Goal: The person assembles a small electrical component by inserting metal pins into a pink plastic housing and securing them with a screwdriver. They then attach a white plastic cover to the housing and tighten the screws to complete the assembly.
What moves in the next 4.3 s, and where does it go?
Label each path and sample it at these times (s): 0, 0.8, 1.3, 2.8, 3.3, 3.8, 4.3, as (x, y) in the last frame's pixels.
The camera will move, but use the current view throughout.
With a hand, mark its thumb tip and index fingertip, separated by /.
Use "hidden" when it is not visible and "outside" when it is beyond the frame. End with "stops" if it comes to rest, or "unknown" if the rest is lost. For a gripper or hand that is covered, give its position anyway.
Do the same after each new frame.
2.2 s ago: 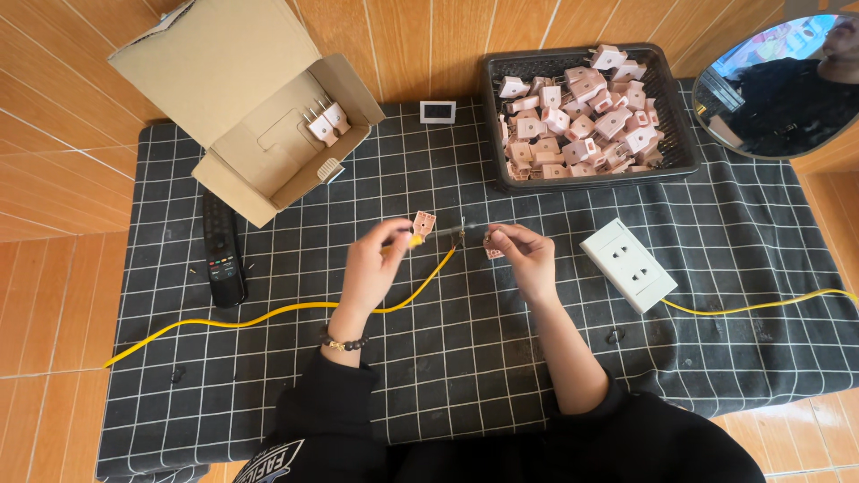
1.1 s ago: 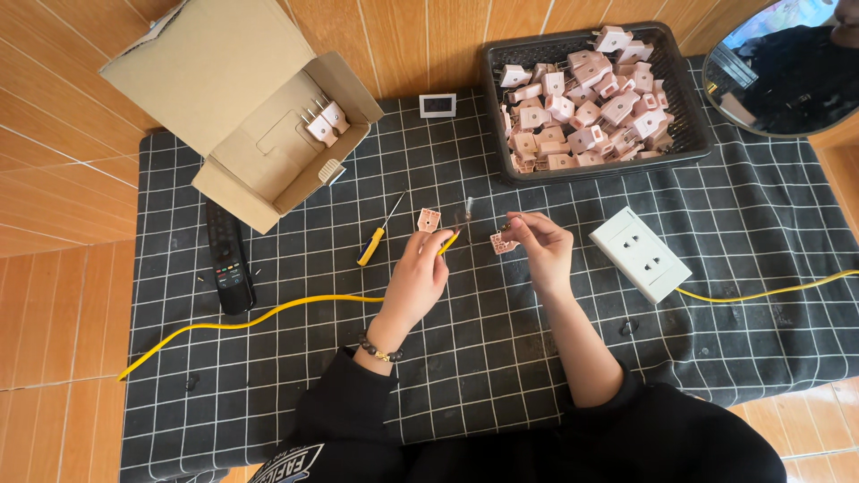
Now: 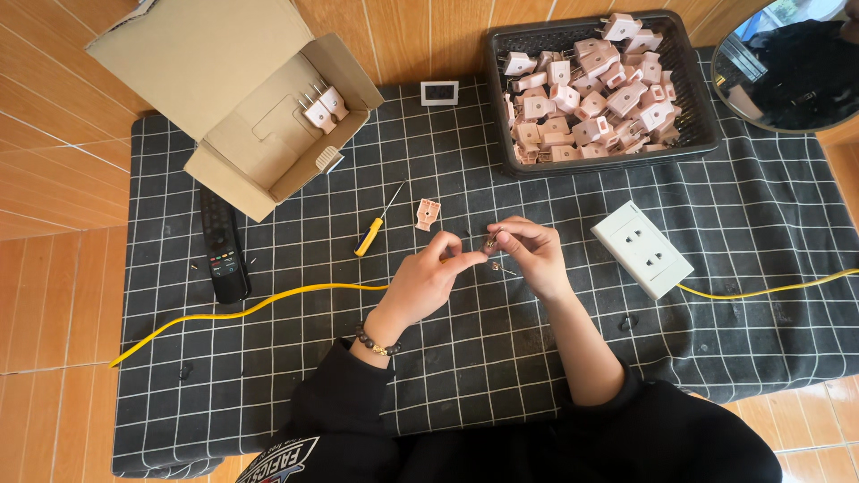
yellow cable: (289, 293) (288, 294) (289, 296) (284, 308) (284, 310) (283, 310) (285, 299)
metal plug pin: (491, 243) (503, 228) (495, 237) hidden hidden hidden (519, 213)
metal plug pin: (497, 267) (505, 287) (487, 260) hidden hidden (479, 253) (483, 235)
left hand: (453, 264)/(484, 259) (462, 274)/(486, 276) (466, 254)/(471, 246) (466, 256)/(469, 246) (466, 252)/(466, 250) (450, 278)/(453, 275) (456, 256)/(475, 235)
right hand: (497, 235)/(489, 229) (517, 219)/(508, 212) (501, 230)/(497, 219) (475, 250)/(475, 241) (471, 253)/(468, 249) (499, 228)/(501, 220) (529, 212)/(530, 204)

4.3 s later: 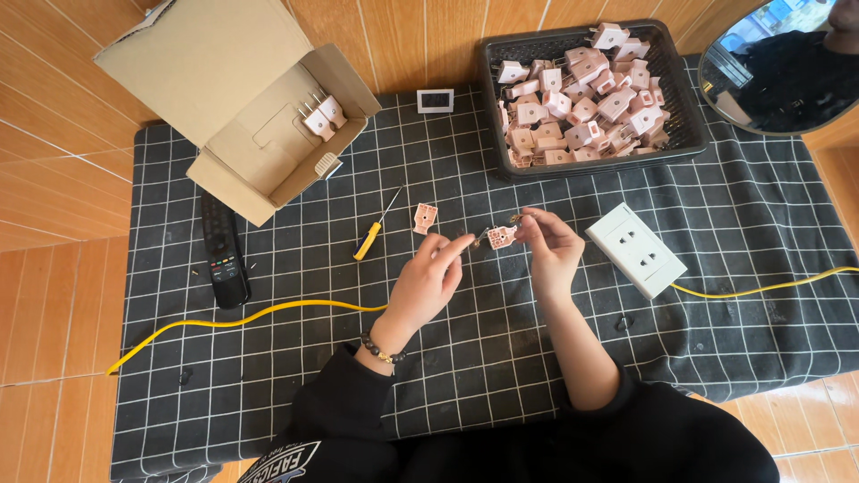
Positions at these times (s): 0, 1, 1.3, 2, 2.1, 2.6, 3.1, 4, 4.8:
yellow-handled screwdriver: (377, 225) (377, 225) (377, 225) (379, 226) (399, 223) (429, 243) (430, 245) (428, 246) (391, 218)
metal plug pin: (514, 219) (495, 236) (495, 235) (502, 231) (505, 231) (500, 233) (498, 234) (493, 237) (499, 232)
metal plug pin: (479, 240) (479, 258) stops
left hand: (453, 261)/(471, 240) (441, 257)/(447, 245) (453, 279)/(454, 264) (378, 238)/(367, 205) (389, 229)/(382, 203) (429, 249)/(432, 235) (427, 250)/(434, 240) (423, 247)/(429, 231) (387, 224)/(384, 219)
right hand: (525, 218)/(525, 210) (501, 234)/(500, 226) (502, 230)/(502, 222) (511, 228)/(511, 220) (513, 230)/(514, 222) (509, 234)/(509, 226) (501, 237)/(504, 228) (490, 241)/(494, 232) (496, 237)/(500, 227)

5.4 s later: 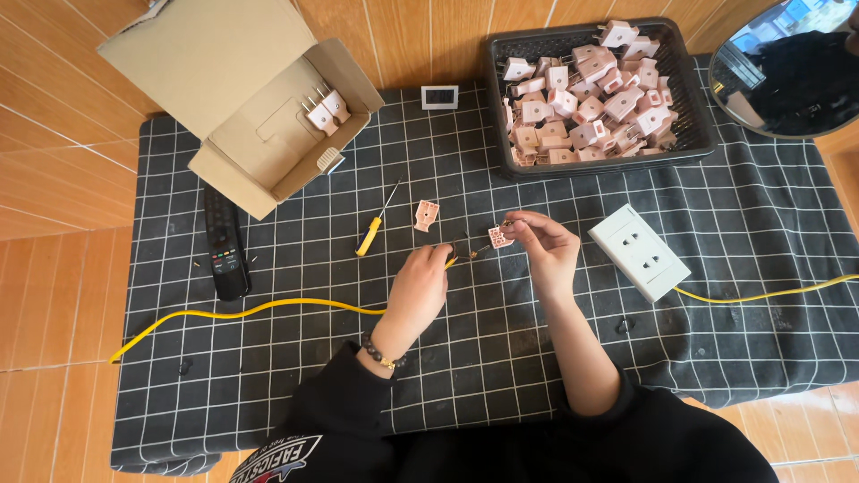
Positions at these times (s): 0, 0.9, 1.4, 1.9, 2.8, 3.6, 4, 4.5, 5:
yellow-handled screwdriver: (378, 220) (378, 220) (378, 220) (378, 220) (378, 220) (378, 220) (383, 213) (423, 250) (424, 251)
metal plug pin: (507, 224) (492, 246) (490, 253) (489, 256) (484, 254) (486, 244) stops
metal plug pin: (478, 252) (489, 275) (492, 281) (491, 284) (494, 284) (501, 273) (504, 268) stops
left hand: (440, 271)/(448, 249) (459, 264)/(480, 264) (463, 266)/(481, 268) (463, 270)/(482, 271) (465, 273)/(481, 275) (380, 237)/(371, 208) (373, 229)/(377, 213) (421, 250)/(427, 243) (422, 253)/(428, 245)
right hand: (514, 222)/(512, 216) (501, 239)/(497, 232) (499, 244)/(493, 237) (497, 249)/(491, 242) (489, 241)/(482, 231) (489, 234)/(484, 229) (498, 233)/(492, 226) stops

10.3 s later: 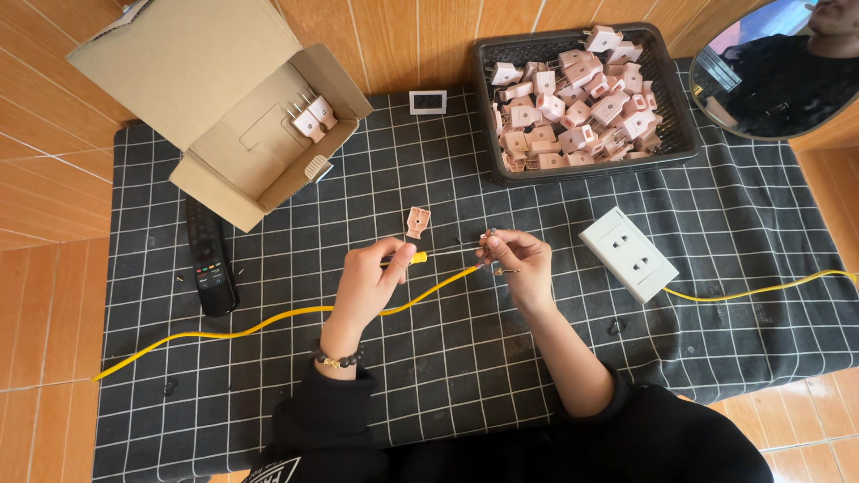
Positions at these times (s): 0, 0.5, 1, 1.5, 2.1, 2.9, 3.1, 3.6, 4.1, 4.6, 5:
yellow-handled screwdriver: (421, 256) (427, 254) (428, 255) (423, 266) (352, 228) stops
yellow cable: (287, 314) (284, 315) (283, 318) (284, 318) (281, 322) (285, 321) (285, 322) (285, 331) stops
pink plug housing half: hidden hidden hidden hidden hidden (495, 243) (496, 247) (486, 251) (482, 241) (483, 239) (473, 245)
metal plug pin: (502, 271) (502, 270) (506, 268) (506, 271) (500, 270) (460, 210) (462, 213) (467, 217) (468, 219) (459, 220) hidden
left hand: (412, 247)/(412, 264) (419, 259)/(428, 246) (418, 261)/(437, 248) (422, 259)/(427, 243) (355, 235)/(342, 214) (449, 262)/(459, 258) (452, 262)/(460, 257) (460, 267)/(470, 265) (459, 264)/(467, 268) (452, 263)/(451, 251) (447, 267)/(472, 262)
right hand: (490, 237)/(489, 231) (489, 235)/(487, 231) (490, 234)/(488, 231) (488, 238)/(487, 232) (483, 237)/(482, 230) (494, 252)/(496, 216) (493, 252)/(496, 236) (487, 250)/(490, 221) (480, 240)/(472, 231) (481, 237)/(473, 226) (468, 243)/(458, 238)

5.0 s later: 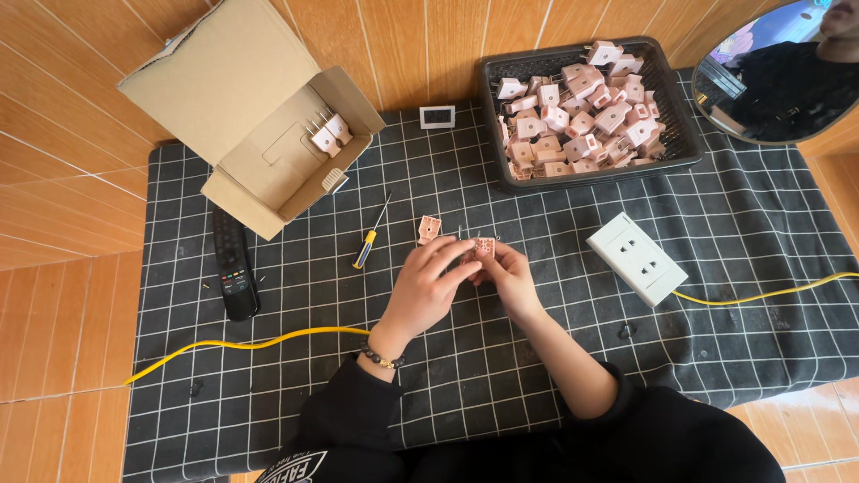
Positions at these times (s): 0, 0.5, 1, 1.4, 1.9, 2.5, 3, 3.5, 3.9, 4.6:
pink plug housing half: (485, 250) (474, 257) (469, 259) (464, 264) stops
left hand: (459, 269)/(483, 264) (445, 265)/(467, 254) (441, 262)/(451, 251) (439, 267)/(461, 248) (441, 271)/(458, 261) (443, 271)/(453, 262) stops
right hand: (479, 247)/(470, 243) (464, 258)/(461, 269) (463, 262)/(455, 263) (455, 268)/(451, 277) (455, 273)/(453, 285) (466, 266)/(453, 272) (458, 283)/(445, 277) (457, 283)/(453, 287) (457, 277)/(448, 271) (458, 275)/(449, 269)

